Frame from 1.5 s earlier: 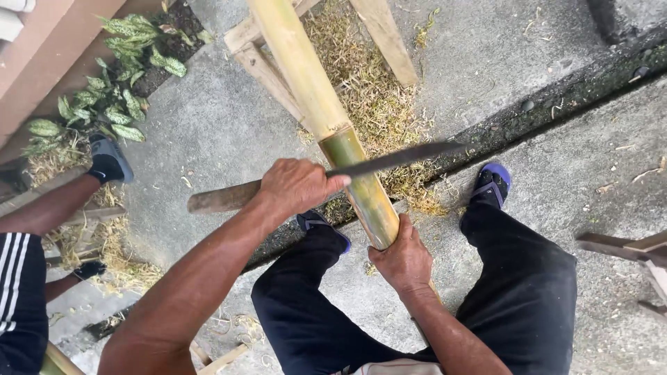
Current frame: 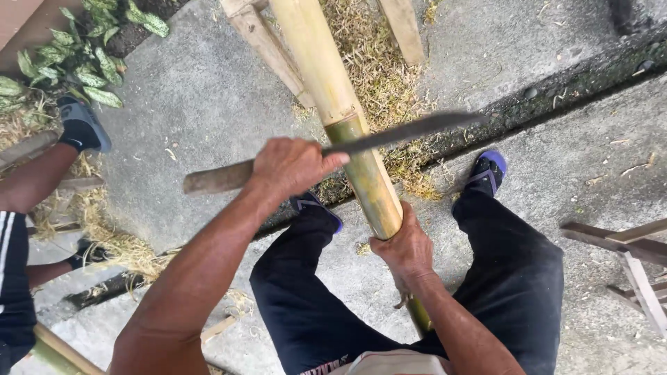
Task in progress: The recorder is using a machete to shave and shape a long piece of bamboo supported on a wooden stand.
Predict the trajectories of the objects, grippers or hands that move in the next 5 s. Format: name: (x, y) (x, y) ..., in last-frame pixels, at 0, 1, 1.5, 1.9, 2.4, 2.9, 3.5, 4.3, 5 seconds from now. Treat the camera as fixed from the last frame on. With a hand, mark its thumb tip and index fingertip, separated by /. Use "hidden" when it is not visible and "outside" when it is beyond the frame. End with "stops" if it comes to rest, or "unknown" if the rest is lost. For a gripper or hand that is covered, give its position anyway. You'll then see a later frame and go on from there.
machete with wooden handle: (333, 152) (329, 132) (328, 128) (326, 118) (330, 124) (334, 129) (331, 132) (323, 183) (255, 211)
long partly shaved bamboo pole: (342, 125) (340, 119) (341, 118) (337, 119) (343, 119) (350, 123) (345, 124) (363, 126) (354, 124)
left hand: (345, 156)/(308, 167) (345, 148)/(310, 174) (349, 138)/(317, 156) (346, 129)/(317, 165) (339, 139)/(308, 166) (335, 141)/(307, 162) (342, 140)/(311, 165) (322, 211)/(334, 208) (267, 226)/(277, 231)
right hand: (373, 244)/(405, 202) (378, 236)/(408, 199) (376, 242)/(410, 201) (376, 242)/(409, 201) (375, 245)/(410, 202) (378, 243)/(407, 202) (380, 245)/(410, 203) (374, 247)/(402, 198) (361, 257)/(377, 219)

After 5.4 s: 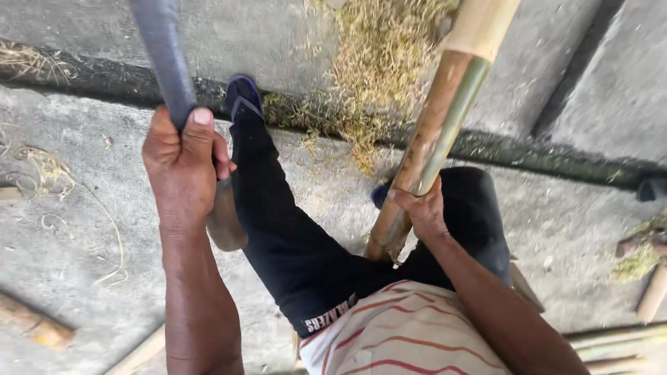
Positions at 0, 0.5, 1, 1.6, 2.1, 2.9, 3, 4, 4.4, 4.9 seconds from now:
machete with wooden handle: (177, 94) (261, 155) (270, 144) (265, 160) (269, 183) (363, 163) (368, 148) (394, 16) outside (383, 50)
long partly shaved bamboo pole: (465, 60) (434, 94) (433, 105) (458, 69) (448, 46) (422, 89) stops
left hand: (204, 111)/(207, 130) (266, 182)/(267, 192) (272, 168)/(271, 179) (270, 172)/(268, 177) (272, 191)/(263, 184) (356, 167)/(342, 167) (367, 154)/(352, 154) (386, 20)/(349, 46) outside (376, 52)/(338, 70)
right hand: (394, 194)/(411, 168) (384, 195)/(412, 164) (390, 189)/(414, 157) (392, 196)/(410, 167) (398, 181)/(416, 165) (447, 149)/(470, 101) (455, 132)/(475, 81) (486, 8)/outside outside (474, 52)/(492, 22)

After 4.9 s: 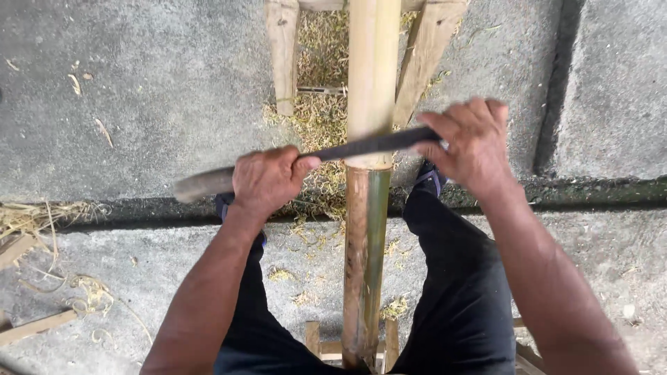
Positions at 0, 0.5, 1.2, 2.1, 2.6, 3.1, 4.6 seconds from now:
machete with wooden handle: (323, 155) (327, 166) (318, 179) (324, 94) (327, 133) (330, 93) (325, 194)
left hand: (314, 160)/(289, 174) (311, 173)/(289, 184) (306, 179)/(288, 192) (320, 103)/(291, 126) (328, 145)/(293, 160) (335, 101)/(296, 115) (338, 196)/(308, 199)
right hand: (410, 148)/(423, 119) (403, 162)/(418, 133) (394, 165)/(409, 142) (412, 89)/(420, 71) (407, 129)/(417, 109) (411, 93)/(423, 72) (409, 190)/(413, 168)

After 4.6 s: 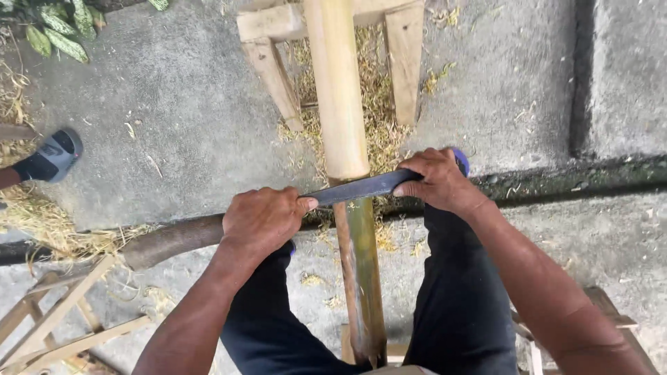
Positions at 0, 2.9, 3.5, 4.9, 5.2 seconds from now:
machete with wooden handle: (307, 200) (275, 291) (272, 303) (290, 161) (289, 160)
left hand: (313, 201)/(290, 207) (290, 298)/(288, 300) (275, 300)/(282, 307) (285, 167)/(273, 174) (288, 166)/(272, 176)
right hand: (397, 188)/(399, 165) outside outside/(382, 372) (379, 148)/(407, 121) (383, 147)/(410, 117)

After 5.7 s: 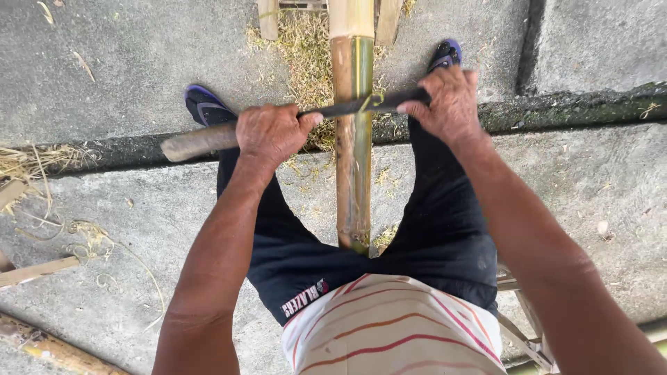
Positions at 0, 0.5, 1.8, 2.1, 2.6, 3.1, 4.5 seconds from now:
machete with wooden handle: (311, 114) (318, 217) (310, 122) (314, 140) (314, 126) (326, 119) (321, 7)
left hand: (322, 114)/(294, 125) (321, 223)/(298, 231) (319, 125)/(291, 134) (322, 146)/(302, 146) (322, 128)/(296, 139) (331, 123)/(299, 133) (331, 5)/(300, 22)
right hand: (398, 111)/(423, 93) (389, 210)/(407, 193) (395, 120)/(423, 99) (398, 144)/(419, 120) (397, 135)/(419, 113) (406, 124)/(430, 104) (414, 17)/outside

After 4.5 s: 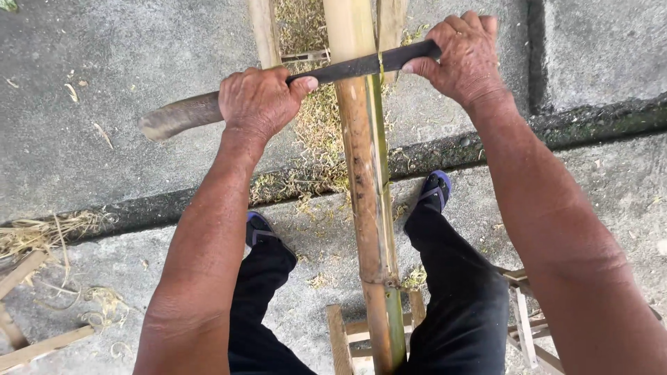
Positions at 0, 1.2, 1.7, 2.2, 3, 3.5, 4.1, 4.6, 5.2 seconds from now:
machete with wooden handle: (307, 78) (342, 232) (341, 226) (336, 68) (348, 251) (340, 224) (329, 123) (325, 188) (331, 190)
left hand: (316, 81)/(286, 96) (349, 236)/(321, 241) (347, 231)/(318, 242) (338, 74)/(305, 93) (352, 255)/(323, 263) (344, 229)/(316, 242) (344, 130)/(307, 147) (344, 199)/(313, 204) (351, 198)/(317, 211)
right hand: (411, 75)/(433, 50) (421, 223)/(439, 204) (426, 221)/(443, 198) unknown

